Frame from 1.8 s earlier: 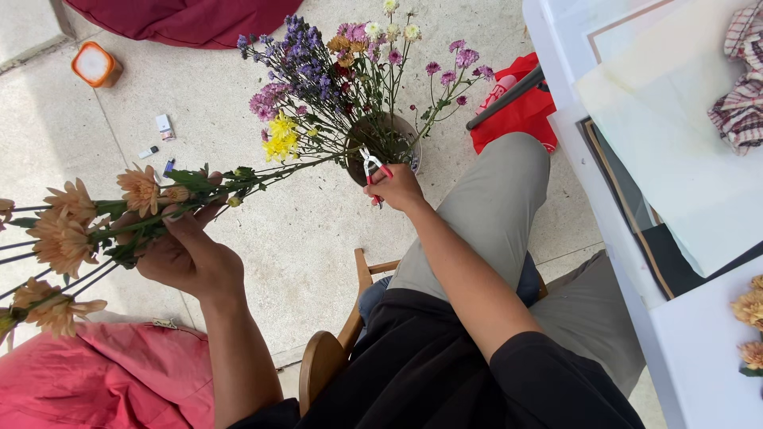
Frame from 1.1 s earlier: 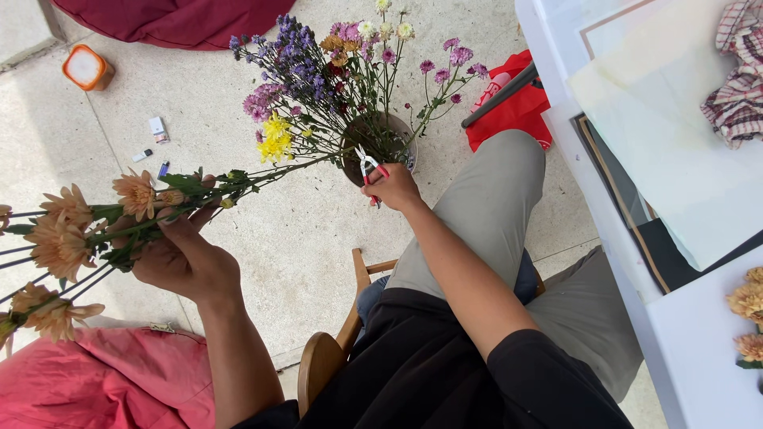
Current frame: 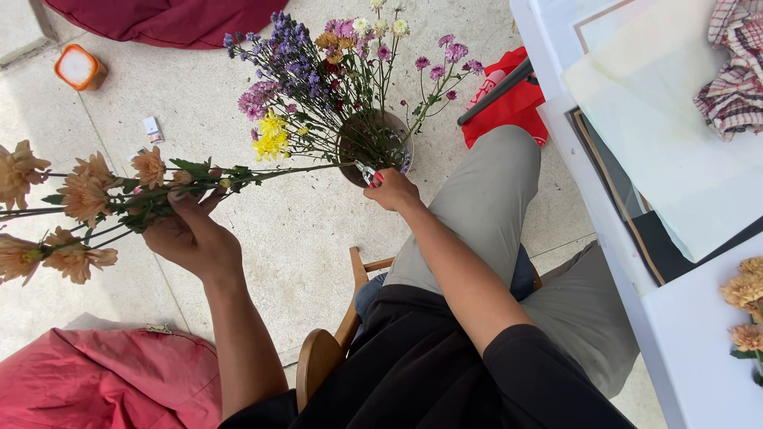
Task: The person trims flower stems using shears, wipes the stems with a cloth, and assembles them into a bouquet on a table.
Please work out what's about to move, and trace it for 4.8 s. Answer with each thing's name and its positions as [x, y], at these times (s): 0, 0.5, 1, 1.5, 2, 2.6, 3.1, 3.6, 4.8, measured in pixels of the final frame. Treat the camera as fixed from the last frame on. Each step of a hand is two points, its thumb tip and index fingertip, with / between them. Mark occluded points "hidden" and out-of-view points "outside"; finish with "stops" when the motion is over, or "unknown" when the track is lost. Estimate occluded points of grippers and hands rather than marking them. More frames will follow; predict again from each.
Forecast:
red-handled pruning shears: [370, 175] [376, 170] [645, 104] [648, 110] stops
red and white checkered cloth: [731, 72] [731, 72] [731, 72] [472, 138] [374, 163] [359, 181] [381, 195] [378, 192] [378, 176]
orange chrysanthemum stem: [143, 203] [155, 193] [208, 173] [174, 205] [131, 227] [125, 224] [107, 222] [121, 212] [115, 211]
left hand: [175, 191]/[180, 179] [195, 191]/[192, 177] [245, 177]/[246, 164] [226, 204]/[227, 193] [191, 213]/[173, 193] [128, 223]/[95, 216] [95, 223]/[52, 205] [106, 216]/[63, 191] [90, 208]/[44, 189]
right hand: [368, 193]/[378, 190] [372, 169]/[372, 182] [626, 140]/[691, 89] [562, 103]/[597, 74] [408, 172]/[403, 159] [381, 203]/[373, 185] [389, 199]/[384, 187] [390, 196]/[387, 193] [384, 192]/[371, 183]

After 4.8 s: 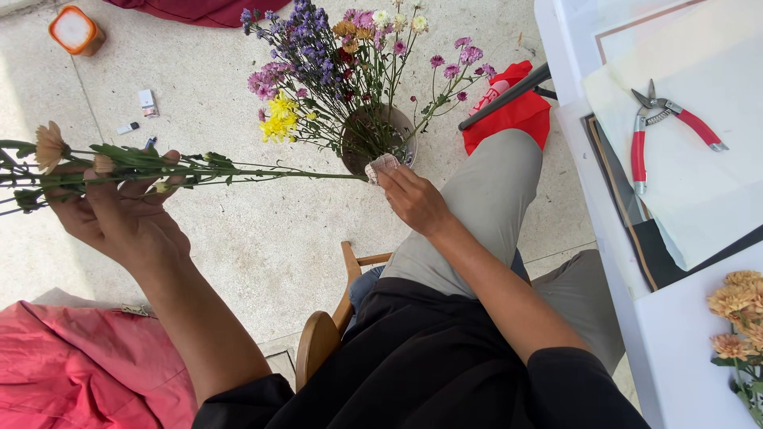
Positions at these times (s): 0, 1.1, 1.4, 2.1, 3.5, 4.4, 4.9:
red and white checkered cloth: [381, 168] [377, 174] [439, 187] [709, 110] stops
orange chrysanthemum stem: [119, 170] [115, 161] [225, 171] [537, 201] [703, 320] [727, 360] [743, 370]
orange chrysanthemum stem: [739, 334] [739, 334] [739, 334] [739, 334] [743, 325] outside outside
left hand: [95, 164]/[47, 139] [74, 158]/[38, 132] unknown
right hand: [388, 184]/[376, 173] [394, 176]/[383, 168] [451, 166]/[450, 157] outside outside outside outside

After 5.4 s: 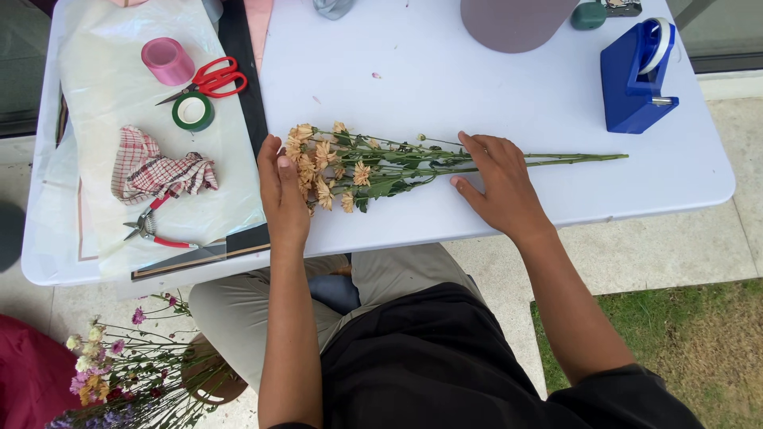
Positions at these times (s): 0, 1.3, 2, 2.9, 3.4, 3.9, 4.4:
red-handled pruning shears: [154, 225] [144, 247] [120, 312] [187, 370] [220, 365] [213, 394] [211, 395]
orange chrysanthemum stem: [376, 170] [347, 178] stops
orange chrysanthemum stem: [376, 151] [299, 188] hidden hidden hidden hidden hidden
purple chrysanthemum stem: [155, 313] [155, 313] [190, 298] outside outside outside outside
left hand: [281, 160]/[273, 138] [155, 363]/[157, 377] [219, 325]/[218, 324] outside outside outside outside
right hand: [457, 180]/[457, 142] [161, 264]/[132, 234] [112, 316]/[116, 298] [187, 355]/[186, 362] [215, 362]/[215, 359] [210, 387]/[223, 390] [208, 386]/[217, 390]

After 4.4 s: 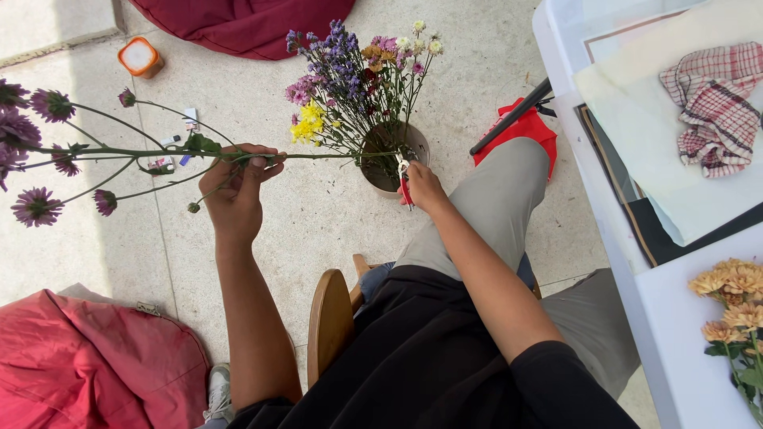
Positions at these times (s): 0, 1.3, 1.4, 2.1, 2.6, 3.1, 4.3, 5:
red-handled pruning shears: [403, 175] [405, 170] [405, 169] [409, 156] [413, 149] [541, 97] [657, 99] [657, 99]
red and white checkered cloth: [713, 105] [713, 105] [713, 105] [713, 105] [713, 105] [713, 105] hidden [403, 166]
purple chrysanthemum stem: [131, 154] [145, 140] [149, 138] [158, 129] [156, 130] [197, 114] [193, 82] [168, 64]
left hand: [259, 156]/[265, 153] [260, 146]/[265, 145] [263, 145]/[268, 144] [264, 140]/[269, 139] [265, 138]/[268, 138] [276, 137]/[280, 136] [252, 117]/[253, 122] [211, 110]/[211, 112]
right hand: [409, 171]/[400, 175] [409, 168]/[402, 174] [410, 169]/[404, 176] [415, 162]/[409, 165] [416, 156]/[413, 153] [531, 97]/[538, 66] unknown

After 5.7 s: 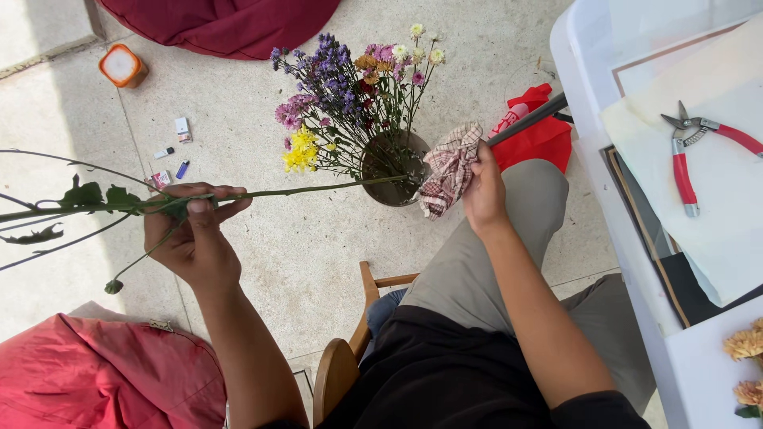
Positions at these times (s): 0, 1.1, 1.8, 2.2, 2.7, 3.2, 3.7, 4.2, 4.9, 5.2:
red and white checkered cloth: [449, 169] [397, 219] [395, 225] [393, 227] [441, 218] outside outside stops
purple chrysanthemum stem: [101, 206] [100, 202] [108, 202] [112, 205] [129, 262] [347, 118] [671, 181] outside outside [750, 406]
left hand: [194, 199]/[198, 194] [172, 200]/[172, 194] [176, 202]/[175, 195] [176, 206]/[181, 205] [53, 274]/[74, 261] [437, 206]/[439, 199] outside outside outside outside
right hand: [473, 164]/[464, 136] [409, 216]/[396, 202] [399, 219]/[394, 208] [394, 218]/[393, 212] [448, 214]/[446, 201] outside outside outside outside outside

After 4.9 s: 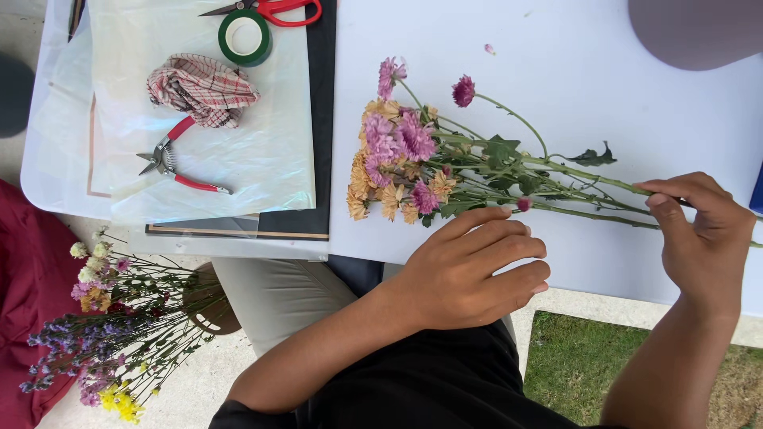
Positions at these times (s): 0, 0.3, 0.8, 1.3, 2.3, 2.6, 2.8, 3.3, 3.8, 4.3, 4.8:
red-handled pruning shears: [176, 158] [176, 158] [176, 158] [176, 158] [176, 158] [176, 158] [176, 158] [176, 158] [176, 158] [102, 221] [183, 302]
orange chrysanthemum stem: [459, 181] [459, 181] [438, 179] [426, 177] [416, 176] [425, 179] [439, 177] [432, 161] stops
orange chrysanthemum stem: [465, 152] [465, 152] [453, 153] [443, 147] [439, 150] [445, 151] [445, 154] hidden hidden hidden hidden
purple chrysanthemum stem: [501, 155] [475, 169] [432, 188] [422, 179] [414, 172] [425, 176] [439, 177] [443, 159] stops
left hand: [545, 271]/[535, 273] [532, 233]/[544, 250] [559, 200]/[558, 191] [547, 192]/[550, 201] [539, 207]/[558, 196] [555, 196]/[595, 187] [555, 238]/[571, 221] [215, 240]/[215, 224] [188, 235]/[169, 220] [108, 280]/[111, 270] [180, 286]/[185, 287]
right hand: [653, 193]/[641, 188] [616, 197]/[604, 186] [572, 213]/[570, 178] [567, 214]/[583, 185] [609, 219]/[614, 207] [591, 224]/[605, 195] [584, 226]/[596, 186] [284, 291]/[289, 272] [199, 202]/[153, 133] [116, 281]/[67, 213] [191, 312]/[170, 311]

